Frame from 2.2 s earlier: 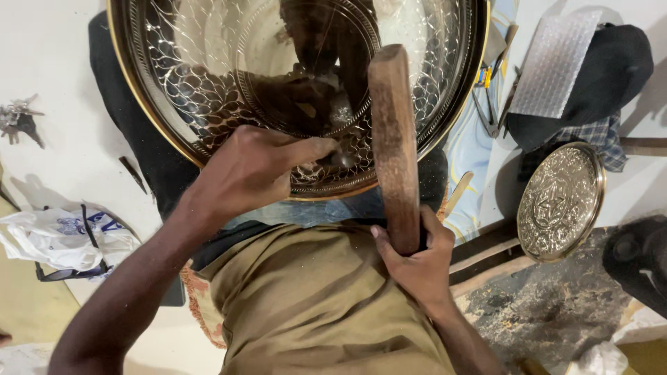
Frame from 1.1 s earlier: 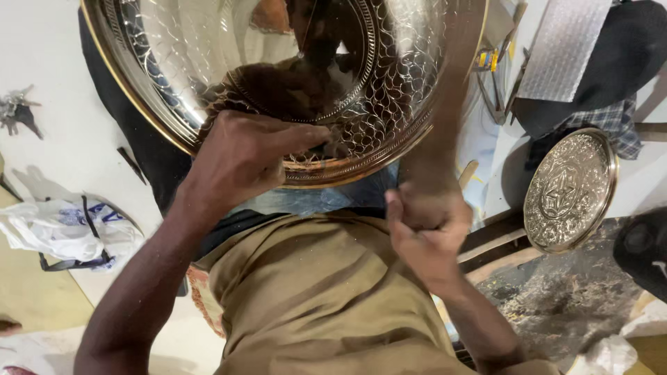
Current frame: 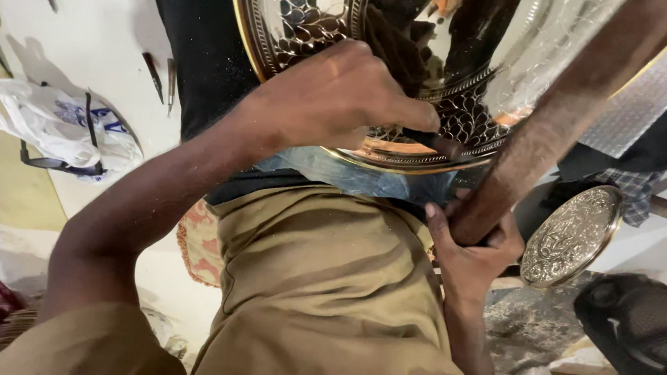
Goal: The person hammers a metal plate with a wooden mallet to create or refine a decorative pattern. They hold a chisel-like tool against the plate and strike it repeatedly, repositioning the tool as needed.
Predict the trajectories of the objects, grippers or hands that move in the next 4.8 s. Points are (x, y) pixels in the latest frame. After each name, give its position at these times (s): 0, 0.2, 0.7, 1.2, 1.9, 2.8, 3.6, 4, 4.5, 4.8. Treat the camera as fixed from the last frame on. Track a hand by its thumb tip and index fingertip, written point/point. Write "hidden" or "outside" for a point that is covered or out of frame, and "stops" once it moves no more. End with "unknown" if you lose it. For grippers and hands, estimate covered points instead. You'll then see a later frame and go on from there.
wooden mallet stick: (558, 123) (580, 157) (597, 187) (597, 201) (512, 134) (513, 139) (496, 142) (528, 111) (456, 126) (501, 129)
small metal chisel: (429, 141) (433, 144) (436, 144) (434, 143) (433, 142) (429, 143) (426, 144) (437, 117) (414, 137) (411, 115)
left hand: (372, 107)/(441, 114) (376, 116)/(443, 118) (373, 114)/(434, 116) (375, 109)/(438, 114) (372, 113)/(437, 114) (381, 105)/(447, 116) (373, 109)/(439, 118) (377, 125)/(439, 99) (382, 114)/(428, 115) (361, 97)/(411, 104)
right hand: (436, 210)/(463, 203) (452, 206)/(477, 203) (459, 207)/(476, 206) (459, 212)/(482, 216) (456, 211)/(478, 209) (454, 205)/(469, 203) (447, 204)/(468, 201) (422, 210)/(445, 200) (444, 210)/(470, 213) (433, 214)/(457, 205)

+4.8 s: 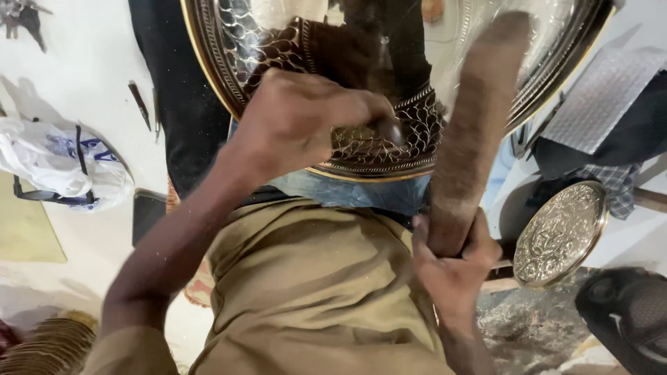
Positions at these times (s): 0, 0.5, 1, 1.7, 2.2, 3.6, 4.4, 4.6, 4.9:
wooden mallet stick: (475, 133) (398, 108) (413, 92) (383, 90) (351, 82) (411, 99) (361, 87) (327, 89) (312, 86)
small metal chisel: (384, 126) (355, 122) (346, 120) hidden hidden (311, 89) (337, 132) hidden hidden
left hand: (336, 113)/(382, 116) (312, 120)/(353, 105) (294, 128)/(336, 106) (297, 129)/(326, 117) (289, 127)/(319, 124) (312, 99)/(327, 99) (310, 131)/(346, 115) (298, 132)/(326, 123) (293, 133)/(319, 127)
right hand: (419, 220)/(441, 209) (414, 193)/(440, 172) (433, 185)/(458, 151) (423, 176)/(454, 151) (421, 200)/(443, 153) (401, 187)/(432, 167) (417, 181)/(442, 144) (430, 191)/(446, 158) (432, 196)/(446, 154)

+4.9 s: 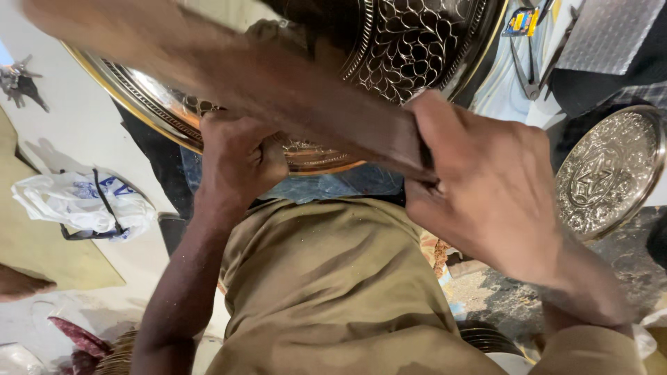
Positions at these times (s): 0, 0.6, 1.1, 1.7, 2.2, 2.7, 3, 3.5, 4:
wooden mallet stick: (261, 85) (289, 71) (256, 85) (252, 85) (289, 76) (257, 84) (267, 72) (290, 66) (320, 89)
left hand: (268, 133)/(291, 122) (268, 134)/(299, 115) (264, 143)/(292, 125) (266, 144)/(291, 125) (265, 126)/(302, 105) (271, 140)/(291, 123) (271, 141)/(294, 124) (272, 139)/(303, 120) (287, 143)/(311, 117)
right hand: (418, 169)/(418, 122) (401, 167)/(416, 120) (410, 169)/(412, 126) (419, 185)/(421, 137) (401, 171)/(409, 131) (400, 166)/(414, 129) (409, 178)/(421, 123) (407, 178)/(427, 134) (417, 186)/(437, 151)

